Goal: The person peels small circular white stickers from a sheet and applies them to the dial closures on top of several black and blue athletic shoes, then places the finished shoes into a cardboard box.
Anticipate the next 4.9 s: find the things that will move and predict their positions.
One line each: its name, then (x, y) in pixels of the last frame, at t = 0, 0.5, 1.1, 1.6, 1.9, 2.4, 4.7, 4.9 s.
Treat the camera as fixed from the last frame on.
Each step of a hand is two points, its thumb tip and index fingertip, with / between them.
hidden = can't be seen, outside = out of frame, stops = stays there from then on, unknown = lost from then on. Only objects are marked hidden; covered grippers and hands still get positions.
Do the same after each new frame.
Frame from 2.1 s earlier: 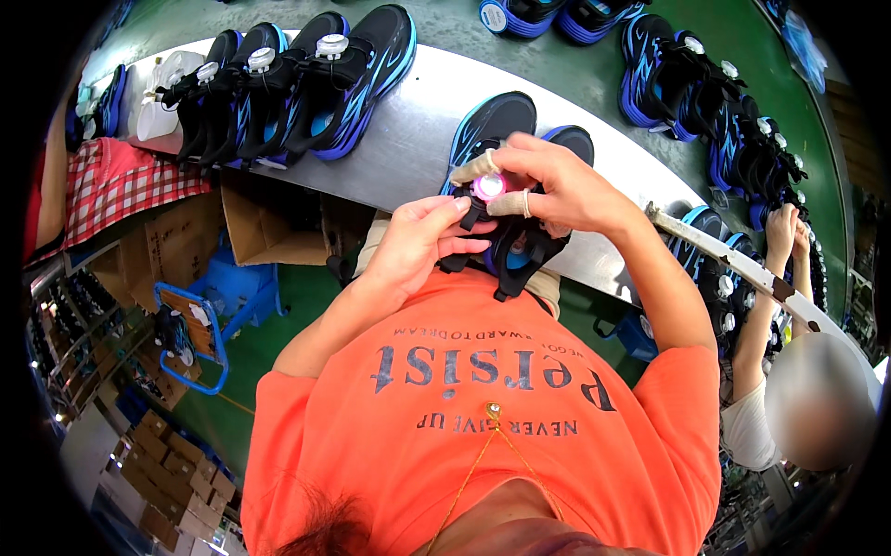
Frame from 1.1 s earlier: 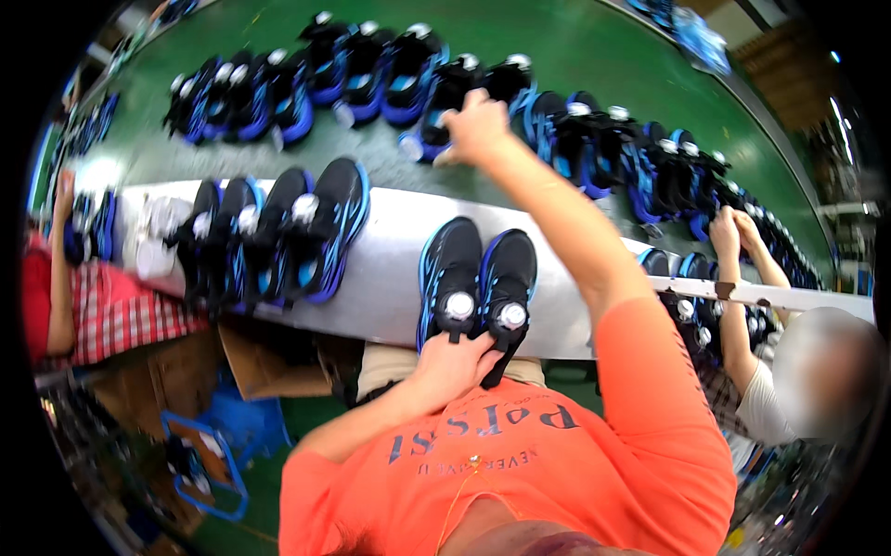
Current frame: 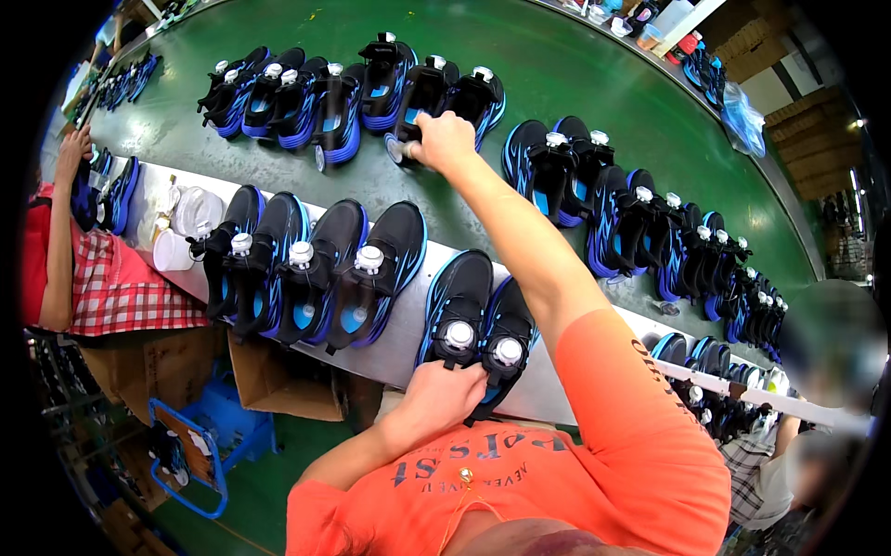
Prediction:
black and blue sneaker with dial: (455, 317) (425, 105) (476, 123) stops
black and blue sneaker with dial: (507, 341) (475, 127) (486, 141) stops
pair of black and blue sneakers with round tag: (450, 106) (692, 160) (558, 333) (580, 369) (700, 490) (715, 398) (718, 421) (718, 421)
black and blue sneaker with dial: (297, 103) (297, 103) (288, 103) (356, 91) (514, 370) (489, 340) (443, 307) (443, 307)
black and blue sneaker with dial: (337, 114) (337, 114) (314, 125) (404, 120) (550, 373) (513, 344) (540, 350) (539, 349)
left hand: (481, 380)/(476, 378) (459, 115)/(447, 117) (335, 97)/(324, 84) (285, 118)/(297, 82) (460, 373)/(465, 353) (466, 374)/(464, 355) (501, 367)/(498, 379) (497, 365)/(497, 377)
right hand: (403, 146)/(424, 126) (743, 228)/(740, 199) (549, 415)/(560, 393) (582, 429)/(586, 406) (688, 537)/(708, 506) (703, 443)/(718, 421) (516, 377)/(506, 347) (513, 370)/(504, 334)

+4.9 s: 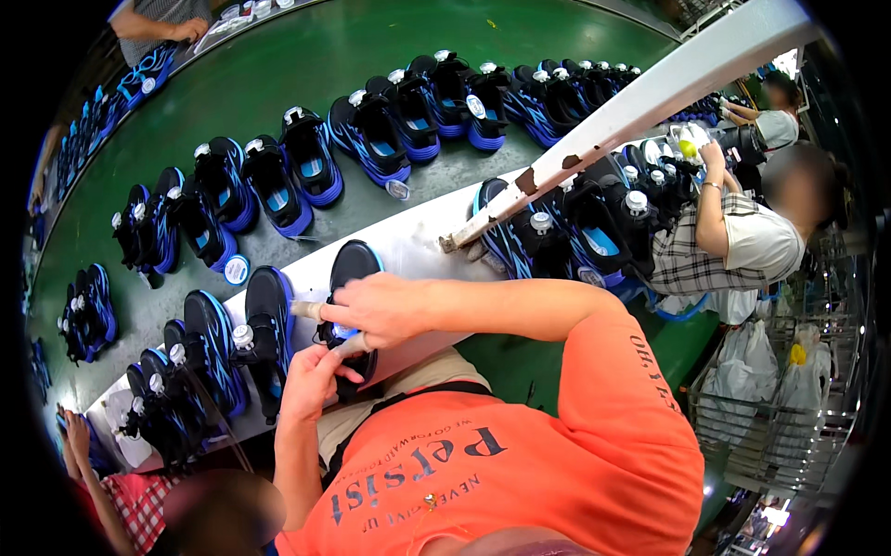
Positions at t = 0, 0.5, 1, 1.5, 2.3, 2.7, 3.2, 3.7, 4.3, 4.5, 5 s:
black and blue sneaker with dial: (266, 338) (266, 338) (290, 338) (295, 329) (304, 326) (300, 337) stops
left hand: (340, 347)/(355, 355) (347, 349)/(360, 353) (271, 364)/(265, 355) (286, 352)/(283, 344) (317, 353)/(330, 353) (295, 348)/(285, 353) (359, 363)/(362, 358) (376, 348)/(391, 341) stops
right hand: (353, 342)/(314, 322) (351, 338)/(318, 321) (301, 337)/(263, 342) (300, 335)/(265, 326) (302, 338)/(260, 326) (370, 318)/(339, 299) (373, 330)/(354, 309) (378, 331)/(352, 305) (379, 335)/(349, 317) (373, 343)/(355, 318) (370, 341)/(354, 319)

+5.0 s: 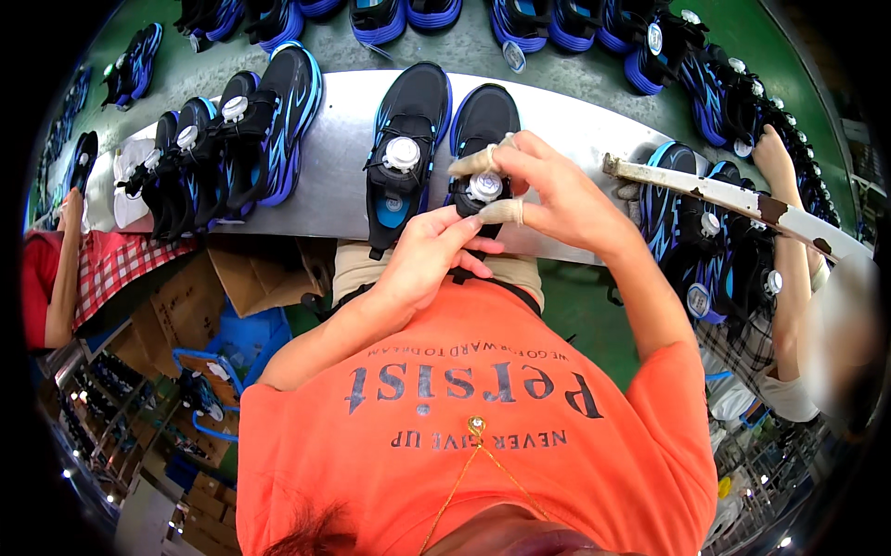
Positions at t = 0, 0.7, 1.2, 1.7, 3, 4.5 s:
black and blue sneaker with dial: (483, 164) (474, 162) (457, 174) (457, 174) (457, 174) (472, 175)
left hand: (477, 217)/(493, 217) (461, 230)/(466, 229) (416, 171)/(421, 128) (412, 175)/(420, 128) (358, 202)/(378, 204) (439, 230)/(425, 177)
right hand: (484, 206)/(480, 171) (473, 192)/(474, 155) (383, 93)/(380, 73) (381, 95)/(375, 75) (409, 105)/(393, 89) (443, 112)/(410, 67)

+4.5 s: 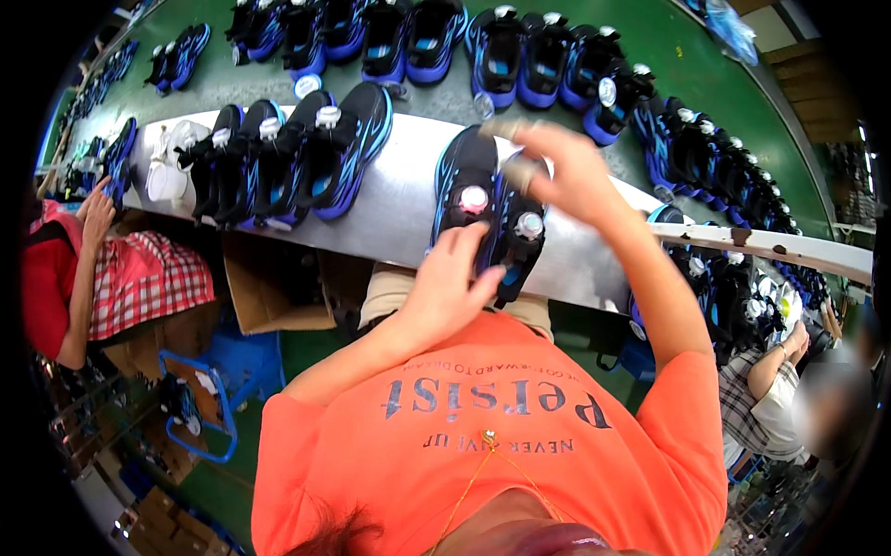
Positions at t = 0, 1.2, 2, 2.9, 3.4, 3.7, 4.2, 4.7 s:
pair of black and blue sneakers with round tag: (324, 33) (324, 33) (323, 30) (204, 406) (323, 420) (342, 433) (403, 540) (422, 474)
black and blue sneaker with dial: (466, 195) (385, 77) (361, 6) stops
black and blue sneaker with dial: (521, 225) (458, 109) (395, 11) stops
pair of black and blue sneakers: (412, 42) outside (543, 113) (311, 312) (289, 388) (289, 414) (283, 436) (260, 353)
left hand: (490, 267)/(486, 222) (400, 106)/(416, 58) (326, 40)/(326, 24) (191, 425)/(192, 411) (335, 418)/(333, 417) (358, 428)/(356, 430) (393, 524)/(399, 531) (410, 452)/(414, 455)
right hand: (507, 173)/(488, 133) outside (611, 133)/(621, 144) (380, 253)/(394, 222) (324, 340)/(336, 324) (306, 339)/(324, 324) (241, 360)/(258, 328) (225, 287)/(250, 243)

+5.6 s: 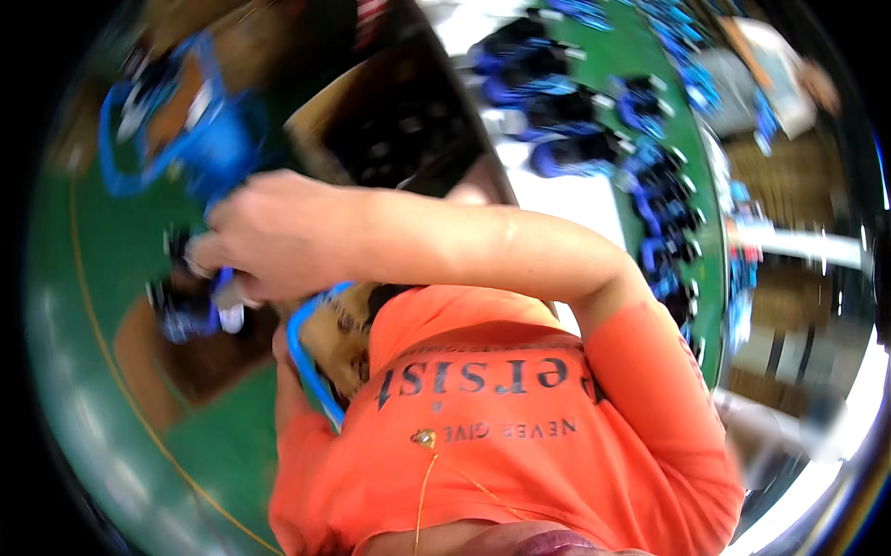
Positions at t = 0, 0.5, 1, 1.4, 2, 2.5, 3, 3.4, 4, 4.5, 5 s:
black and blue sneaker with dial and tag: (672, 204) (672, 204) (642, 176) (669, 209) (597, 240) (593, 229) (587, 227) (587, 227) (587, 227) (587, 227) (590, 237)
black and blue sneaker with dial: (689, 205) (689, 205) (672, 203) (690, 241) (642, 286) (621, 279) (625, 294) (623, 306) (631, 305) (628, 297) (628, 297)
open cardboard box: (202, 347) (211, 267) (297, 186) stops
left hand: (303, 311)/(296, 315) (268, 217)/(270, 223) (429, 178)/(436, 180) (594, 210)/(595, 214) (590, 235)/(617, 231) (571, 217)/(592, 201) (571, 277)/(569, 273) (581, 288)/(563, 288) (589, 308)/(579, 318) (582, 222)/(585, 218) (580, 213)/(568, 213)
right hand: (253, 288)/(230, 257) (593, 244)/(579, 239) (616, 185)/(628, 188) (654, 226)/(656, 231) (590, 291)/(619, 267) (582, 295)/(605, 273) (596, 299)/(611, 261) (587, 318)/(600, 295) (601, 301)/(616, 277) (622, 278)/(632, 249) (591, 257)/(601, 231)

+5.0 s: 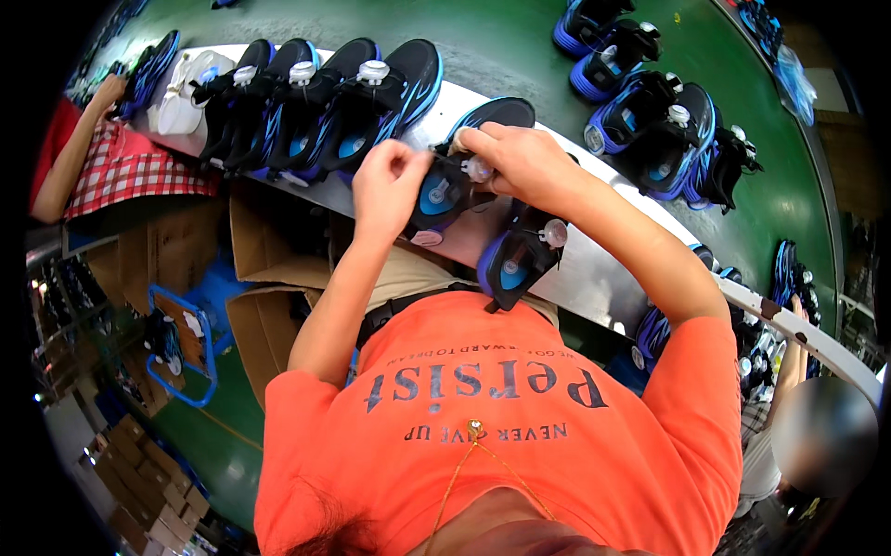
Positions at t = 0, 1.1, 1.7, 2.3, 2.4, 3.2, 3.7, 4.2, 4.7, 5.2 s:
black and blue sneaker with dial and tag: (466, 164) (487, 207) (491, 202) (491, 202) (491, 202) (491, 202) (491, 202) (491, 202) (476, 224) (480, 225)
black and blue sneaker with dial: (529, 247) (546, 233) (554, 225) (555, 224) (554, 222) (548, 222) (550, 223) (548, 230) stops
left hand: (425, 157)/(420, 166) (489, 218)/(479, 202) (529, 273)/(531, 273) (533, 263)/(543, 271) (532, 263)/(542, 272) (536, 259)/(545, 264) (536, 259)/(548, 264) (532, 299)/(527, 289) (495, 238)/(506, 207) (492, 234)/(517, 189)
right hand: (491, 182)/(468, 148) (551, 253)/(545, 223) (547, 249)/(551, 209) (548, 252)/(542, 219) (549, 258)/(540, 223) (539, 258)/(533, 226) (545, 255)/(542, 215) (548, 238)/(549, 202) (457, 150)/(450, 125) (460, 153)/(452, 131)

